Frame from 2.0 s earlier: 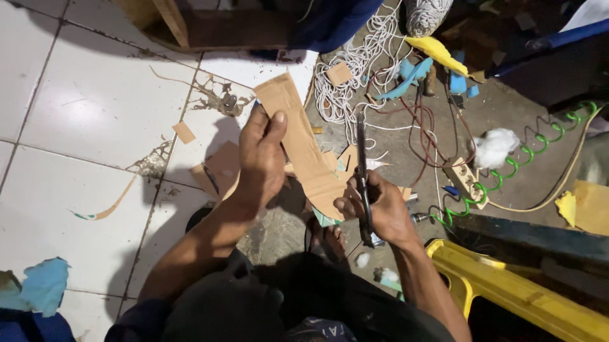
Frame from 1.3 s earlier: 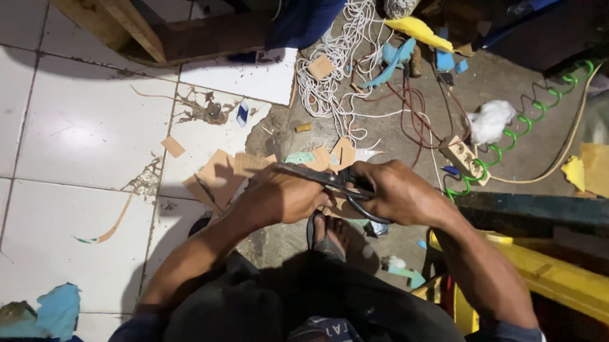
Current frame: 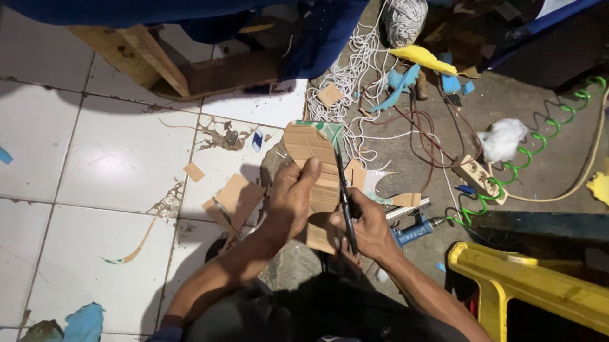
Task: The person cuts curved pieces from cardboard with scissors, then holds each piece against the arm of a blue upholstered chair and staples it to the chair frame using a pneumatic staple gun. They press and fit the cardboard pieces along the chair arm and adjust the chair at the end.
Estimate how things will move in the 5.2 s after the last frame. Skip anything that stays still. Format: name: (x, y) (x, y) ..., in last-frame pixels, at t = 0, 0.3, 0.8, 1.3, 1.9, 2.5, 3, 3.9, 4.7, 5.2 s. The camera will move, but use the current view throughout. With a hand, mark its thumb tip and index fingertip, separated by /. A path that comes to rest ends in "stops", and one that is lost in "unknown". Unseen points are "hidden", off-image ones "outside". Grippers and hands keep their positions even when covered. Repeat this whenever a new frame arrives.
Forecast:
plain curved cardboard piece: (318, 181) (316, 188) (317, 189) (322, 188) (323, 201) (311, 209) (304, 213) (315, 188) (225, 176) outside
curved cardboard piece with green print: (329, 133) (339, 143) hidden hidden hidden hidden hidden hidden hidden hidden
black-handled scissors: (344, 198) (350, 195) (360, 193) (376, 197) (389, 203) (407, 201) (404, 202) hidden hidden hidden
left hand: (309, 158)/(326, 161) (318, 164)/(324, 180) (327, 176)/(330, 189) (331, 189)/(325, 189) (322, 203)/(316, 210) (314, 213)/(301, 219) (315, 216)/(300, 213) (315, 161)/(329, 161) (193, 127)/(218, 120) outside
right hand: (329, 219)/(339, 204) (335, 219)/(341, 199) (344, 225)/(355, 198) (367, 229)/(381, 205) (393, 237)/(409, 209) (408, 241)/(424, 205) (422, 225)/(431, 203) (338, 200)/(338, 174) (286, 213)/(280, 206) (213, 129)/(197, 123)

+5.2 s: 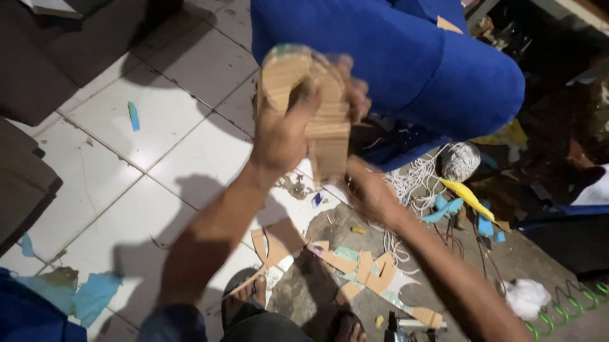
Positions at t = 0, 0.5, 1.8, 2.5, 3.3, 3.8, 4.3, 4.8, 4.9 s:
plain curved cardboard piece: (316, 109) outside (192, 256) (335, 251) (213, 221) stops
curved cardboard piece with green print: hidden hidden (190, 213) (354, 243) (204, 178) stops
blue pneumatic staple gun: (409, 329) (409, 329) (409, 329) (409, 329) (453, 280) (528, 291) (487, 311) (521, 279) (525, 266)
green coiled air hose: (566, 309) (566, 309) (566, 309) (566, 309) (572, 277) outside (599, 294) outside outside
angular cardboard offcut: (278, 241) (278, 241) (309, 230) hidden hidden hidden hidden hidden hidden
left hand: (311, 85)/(327, 77) outside (191, 238)/(194, 241) (334, 254)/(329, 250) (343, 229)/(345, 208) (454, 281)/(447, 258) (433, 337)/(411, 321) (399, 171)/(392, 166) (395, 148)/(386, 147)
right hand: (334, 181)/(326, 172) outside (307, 256)/(294, 237) outside/(384, 330) (445, 292)/(456, 277) (501, 295)/(491, 287) (486, 315)/(474, 294) (495, 296)/(510, 297) (502, 288)/(517, 290)

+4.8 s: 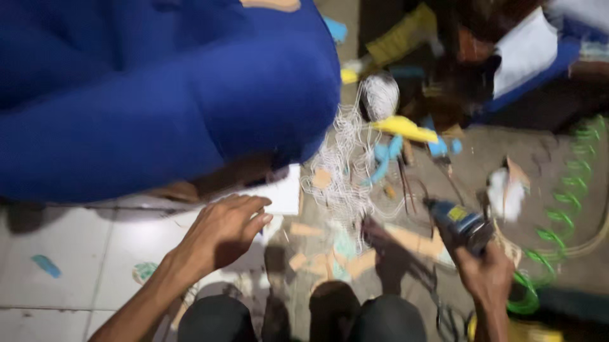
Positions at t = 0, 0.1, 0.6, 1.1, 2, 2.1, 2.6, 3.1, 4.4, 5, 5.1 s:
blue pneumatic staple gun: (461, 226) (455, 218) (385, 163) outside outside outside hidden hidden outside (31, 126) (26, 112)
green coiled air hose: (566, 214) (575, 189) outside outside outside outside hidden hidden hidden (257, 96) (259, 79)
left hand: (265, 219)/(265, 206) (244, 203)/(245, 195) (212, 247)/(210, 254) outside outside outside unknown
right hand: (452, 243)/(469, 233) (452, 238)/(469, 227) (406, 176)/(391, 132) outside/(367, 1) outside outside unknown

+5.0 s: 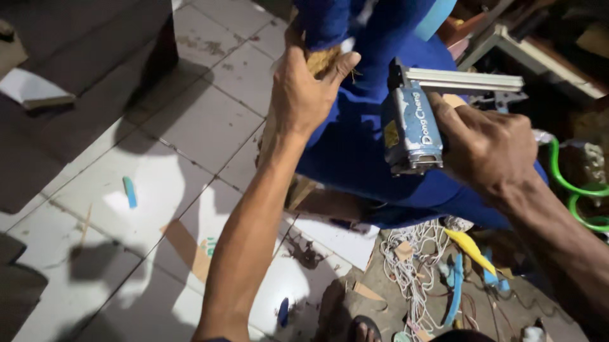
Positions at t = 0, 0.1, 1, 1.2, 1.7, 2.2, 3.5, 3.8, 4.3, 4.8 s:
blue pneumatic staple gun: (423, 119) (426, 109) (434, 59) (440, 53) (448, 44) (446, 33) (467, 6) (459, 19) (457, 1) (459, 2)
green coiled air hose: (580, 190) (596, 181) outside outside outside outside outside outside outside outside
left hand: (358, 54)/(313, 19) (365, 48)/(334, 38) (339, 54)/(322, 53) (359, 45)/(333, 37) (367, 39)/(354, 46) (370, 36)/(356, 53) (371, 35)/(340, 30) (382, 28)/(362, 37) (371, 38)/(341, 21) (375, 35)/(347, 19)
right hand: (444, 121)/(429, 95) (440, 105)/(428, 85) (464, 85)/(443, 33) (459, 78)/(446, 25) (468, 76)/(448, 19) (484, 62)/(466, 3) (492, 19)/outside (500, 42)/outside (486, 10)/outside (522, 10)/outside

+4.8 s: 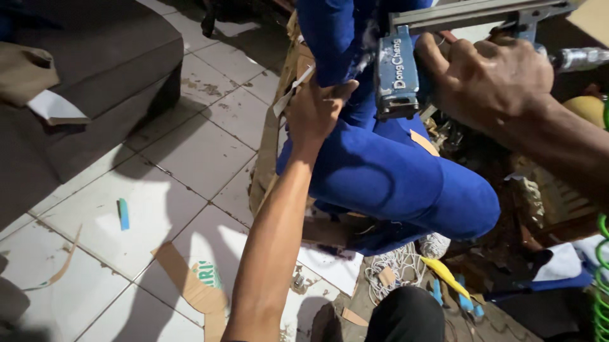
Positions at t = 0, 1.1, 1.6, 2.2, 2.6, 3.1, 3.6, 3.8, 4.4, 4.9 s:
blue pneumatic staple gun: (411, 66) (407, 126) (391, 111) (384, 120) (383, 127) (379, 132) (376, 131) (375, 132) (368, 137) (368, 141)
green coiled air hose: (601, 252) (522, 195) (509, 187) (505, 192) (498, 201) (496, 204) (490, 198) (491, 202) stops
left hand: (356, 85)/(335, 73) (352, 100)/(320, 78) (355, 99)/(318, 99) (334, 102)/(310, 86) (338, 99)/(315, 70) (329, 97)/(311, 63) (325, 99)/(315, 88) (320, 98)/(314, 86) (320, 98)/(315, 85) (322, 96)/(314, 92)
right hand: (449, 73)/(426, 38) (403, 159)/(407, 115) (385, 133)/(391, 99) (379, 139)/(383, 110) (372, 147)/(378, 116) (369, 159)/(377, 128) (367, 154)/(377, 125) (368, 151)/(375, 126) (361, 159)/(368, 135) (360, 162)/(367, 139)

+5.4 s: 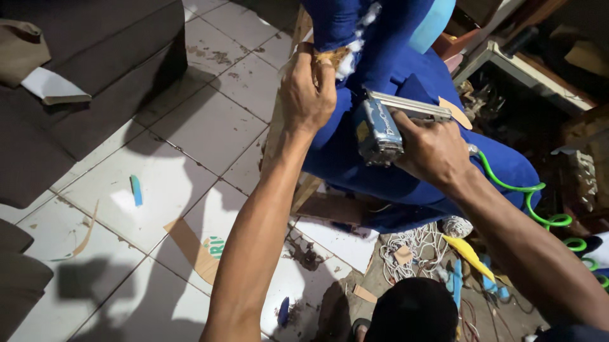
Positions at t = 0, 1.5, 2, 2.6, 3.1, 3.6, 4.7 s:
plain curved cardboard piece: (193, 249) (198, 258) (294, 226) (445, 65) (438, 54) (425, 17) (398, 3)
blue pneumatic staple gun: (386, 127) (319, 318) (413, 318) (413, 318) (413, 318) (413, 318) hidden
green coiled air hose: (538, 204) (415, 317) hidden hidden hidden hidden hidden
left hand: (324, 58)/(321, 51) (219, 280)/(222, 260) (294, 230)/(270, 195) (342, 39)/outside outside (356, 16)/outside (348, 38)/outside
right hand: (392, 150)/(387, 113) (323, 336)/(316, 308) (312, 267)/(308, 221) outside outside (358, 57)/(369, 46) (324, 77)/(349, 45)

